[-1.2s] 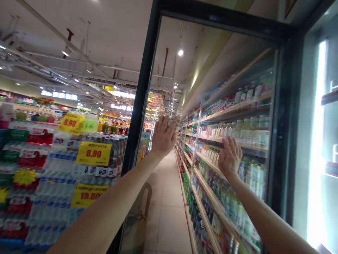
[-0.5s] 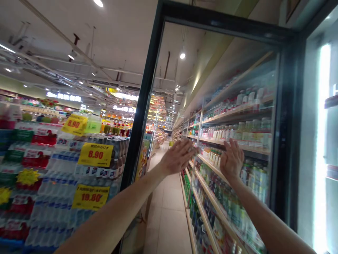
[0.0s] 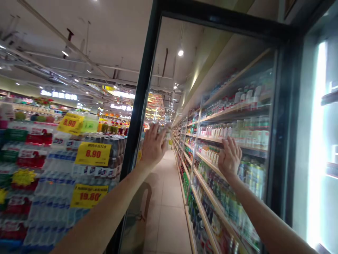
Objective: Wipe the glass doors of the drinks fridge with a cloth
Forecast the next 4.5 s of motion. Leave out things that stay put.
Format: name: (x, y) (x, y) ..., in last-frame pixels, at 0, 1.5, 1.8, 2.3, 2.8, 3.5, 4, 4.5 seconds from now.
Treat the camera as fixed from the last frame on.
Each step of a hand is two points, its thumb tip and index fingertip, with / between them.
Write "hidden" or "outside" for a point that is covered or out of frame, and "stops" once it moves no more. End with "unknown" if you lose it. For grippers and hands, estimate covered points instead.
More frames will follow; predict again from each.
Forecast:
small crumpled grey-white cloth: (162, 132) (181, 148) (166, 128) (167, 132) (175, 140) (183, 139) (184, 138) (178, 139)
left hand: (166, 144)/(170, 132) (178, 159)/(186, 148) (170, 141)/(174, 128) (171, 143)/(175, 130) (176, 148)/(178, 134) (183, 148)/(190, 138) (187, 151)/(189, 138) (172, 146)/(173, 129)
right hand: (221, 151)/(222, 139) (221, 151)/(223, 139) (222, 151)/(223, 139) (221, 151)/(222, 139) (221, 150)/(223, 139) (222, 151)/(223, 139) (223, 151)/(223, 140) (176, 151)/(175, 137)

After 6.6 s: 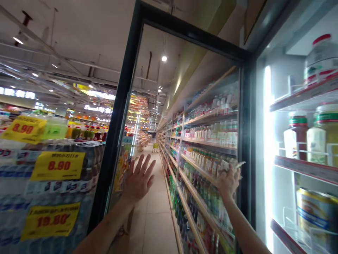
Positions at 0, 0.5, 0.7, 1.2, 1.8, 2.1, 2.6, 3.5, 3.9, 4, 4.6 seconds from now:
small crumpled grey-white cloth: (230, 169) (226, 176) (179, 181) (178, 182) (195, 185) (196, 187) (180, 192) (211, 196) (211, 195) (223, 190) (201, 182)
left hand: (151, 173)/(156, 161) (153, 178)/(155, 165) (153, 179)/(155, 164) (154, 181)/(156, 168) (153, 185)/(157, 171) (153, 185)/(156, 171) (153, 185)/(156, 172) (155, 189)/(157, 174) stops
right hand: (223, 171)/(228, 161) (217, 181)/(221, 171) (183, 189)/(177, 178) (181, 189)/(176, 179) (197, 194)/(195, 182) (194, 197)/(193, 184) (183, 204)/(178, 190) (207, 200)/(211, 187) (210, 198)/(210, 188) (225, 192)/(226, 185) (203, 185)/(202, 175)

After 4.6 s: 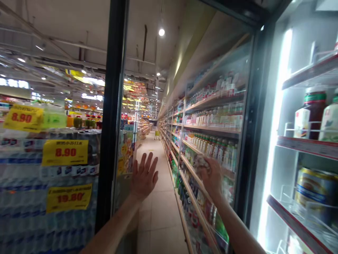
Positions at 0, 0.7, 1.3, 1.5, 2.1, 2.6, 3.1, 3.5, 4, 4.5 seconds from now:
small crumpled grey-white cloth: (202, 164) (216, 161) (189, 171) (192, 175) (205, 173) (199, 172) (209, 167) (205, 167) (186, 170) (172, 175)
right hand: (204, 166)/(203, 157) (211, 162)/(215, 150) (192, 175)/(191, 162) (193, 181)/(190, 168) (203, 178)/(204, 166) (198, 174)/(198, 161) (205, 171)/(206, 159) (205, 173)/(204, 161) (187, 177)/(180, 168) (174, 178)/(167, 169)

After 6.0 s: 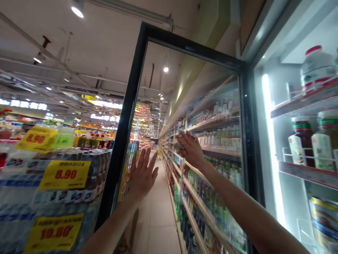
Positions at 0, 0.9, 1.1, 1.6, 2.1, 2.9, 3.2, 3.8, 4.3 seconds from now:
small crumpled grey-white cloth: (181, 143) (209, 146) (182, 157) (178, 168) (172, 158) (177, 152) (151, 132) (155, 124) (151, 126)
left hand: (157, 166)/(157, 152) (156, 166)/(157, 152) (156, 166)/(157, 153) (157, 167)/(157, 154) (155, 167)/(158, 155) (180, 160)/(184, 151) (157, 137)/(157, 129) (161, 131)/(162, 123) (157, 134)/(157, 125)
right hand: (183, 148)/(177, 139) (210, 149)/(212, 137) (181, 164)/(173, 154) (180, 172)/(172, 164) (174, 166)/(177, 153) (190, 158)/(195, 144) (196, 161)/(200, 148) (199, 165)/(201, 152) (200, 165)/(200, 152)

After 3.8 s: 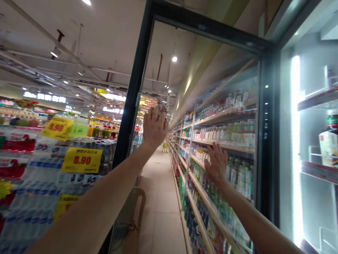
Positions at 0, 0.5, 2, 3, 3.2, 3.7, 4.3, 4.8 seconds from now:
small crumpled grey-white cloth: (160, 114) (156, 117) (161, 154) (167, 173) (156, 142) (153, 134) (168, 149) (173, 156)
left hand: (166, 123)/(167, 113) (162, 125)/(162, 116) (167, 170)/(173, 159) (164, 183)/(174, 176) (157, 157)/(164, 147) (157, 147)/(161, 136) (168, 161)/(175, 152) (172, 168)/(179, 159)

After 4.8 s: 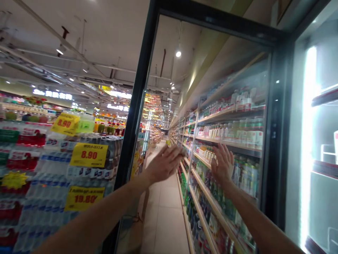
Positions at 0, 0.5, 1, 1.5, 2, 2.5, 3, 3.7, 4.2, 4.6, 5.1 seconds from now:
small crumpled grey-white cloth: (177, 152) (181, 164) (181, 167) (181, 162) (177, 140) (179, 137) (177, 129) (193, 148) (185, 157) (164, 147) (161, 174)
left hand: (176, 164)/(183, 155) (175, 173)/(184, 166) (176, 179)/(186, 172) (178, 172)/(186, 165) (179, 152)/(185, 143) (183, 149)/(188, 139) (182, 139)/(187, 128) (194, 161)/(202, 150) (182, 168)/(191, 159) (164, 162)/(170, 151) (159, 186)/(168, 176)

